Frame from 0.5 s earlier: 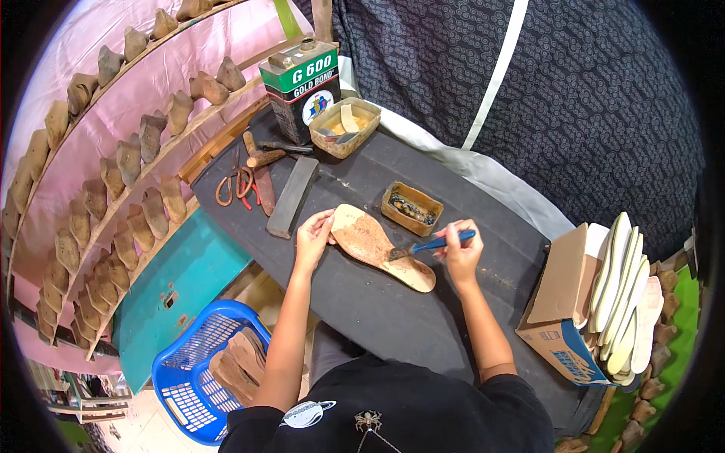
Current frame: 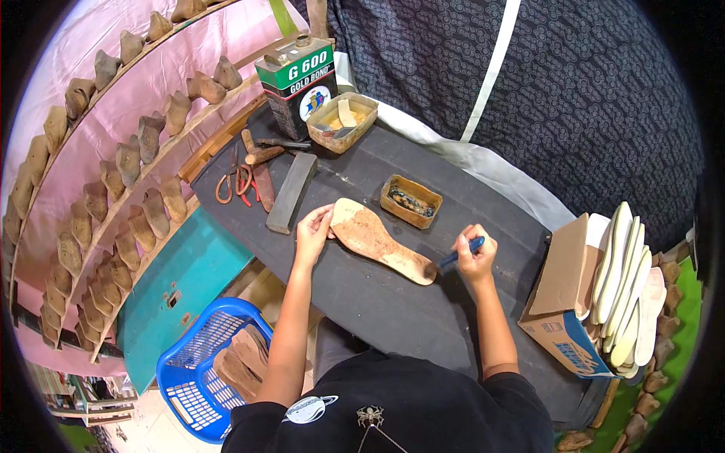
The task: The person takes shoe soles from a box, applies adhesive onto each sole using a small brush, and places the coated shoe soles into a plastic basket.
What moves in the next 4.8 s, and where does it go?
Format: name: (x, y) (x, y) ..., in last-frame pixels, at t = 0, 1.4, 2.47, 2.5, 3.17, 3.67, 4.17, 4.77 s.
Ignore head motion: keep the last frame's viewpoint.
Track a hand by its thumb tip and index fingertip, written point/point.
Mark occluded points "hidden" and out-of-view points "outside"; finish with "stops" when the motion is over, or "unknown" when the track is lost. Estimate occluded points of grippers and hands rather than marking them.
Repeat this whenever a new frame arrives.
blue-handled brush: (454, 256) (403, 258) (438, 259) (435, 254) (427, 258) (448, 276) (449, 281) (454, 278)
right hand: (458, 235)/(463, 243) (409, 256)/(419, 259) (449, 245)/(455, 252) (445, 243)/(451, 249) (433, 249)/(444, 256) (456, 267)/(463, 274) (464, 271)/(463, 273) (463, 268)/(464, 271)

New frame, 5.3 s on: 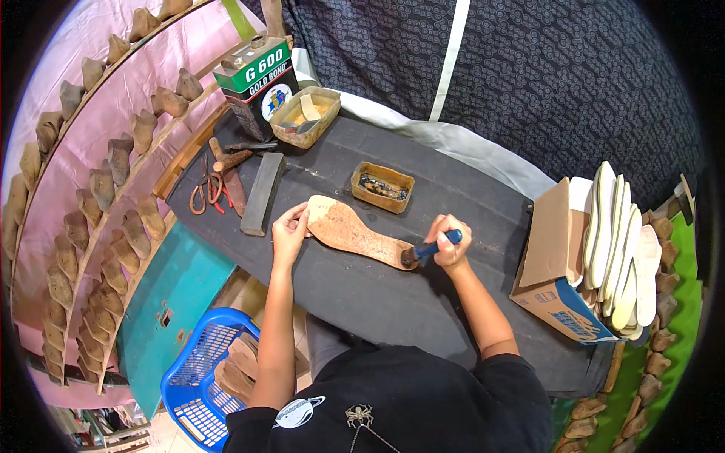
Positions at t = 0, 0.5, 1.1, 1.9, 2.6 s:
blue-handled brush: (431, 248) (432, 235) (441, 222) (439, 220) (397, 172)
right hand: (439, 233)/(442, 236) (444, 216)/(444, 222) (450, 200)/(448, 208) (461, 196)/(458, 205) (409, 163)/(412, 163)

